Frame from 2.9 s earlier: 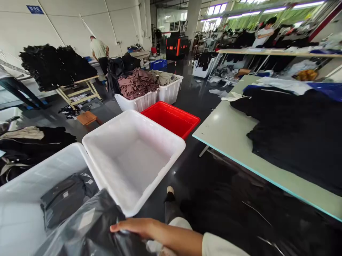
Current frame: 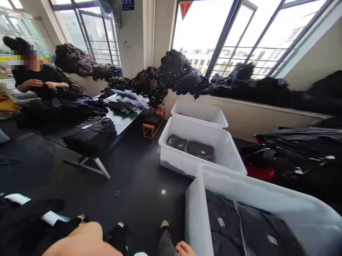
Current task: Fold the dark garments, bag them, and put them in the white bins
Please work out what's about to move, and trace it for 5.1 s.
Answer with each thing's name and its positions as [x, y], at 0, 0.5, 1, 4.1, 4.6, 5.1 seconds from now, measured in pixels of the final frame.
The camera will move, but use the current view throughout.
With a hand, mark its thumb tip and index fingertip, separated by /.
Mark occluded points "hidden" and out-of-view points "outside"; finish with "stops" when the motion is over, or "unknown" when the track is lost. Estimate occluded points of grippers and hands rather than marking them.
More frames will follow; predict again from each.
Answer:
dark garments in clear plastic bags: [127, 95] [127, 95] [127, 95] outside hidden hidden
right hand: [173, 244]/[176, 248] [162, 136]/[162, 139] [143, 102]/[143, 106] unknown

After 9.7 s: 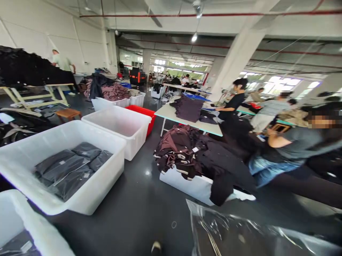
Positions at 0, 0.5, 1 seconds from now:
dark garments in clear plastic bags: hidden [163, 137] [143, 114]

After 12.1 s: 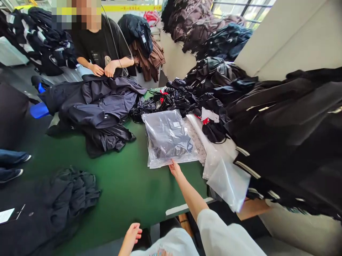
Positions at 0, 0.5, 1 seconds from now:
dark garments in clear plastic bags: [168, 137] [174, 165] [178, 190]
left hand: [141, 224]/[140, 226] [138, 192]/[134, 190] [153, 177]/[143, 173]
right hand: [172, 159]/[173, 160] [166, 199]/[167, 204] [190, 181]/[190, 179]

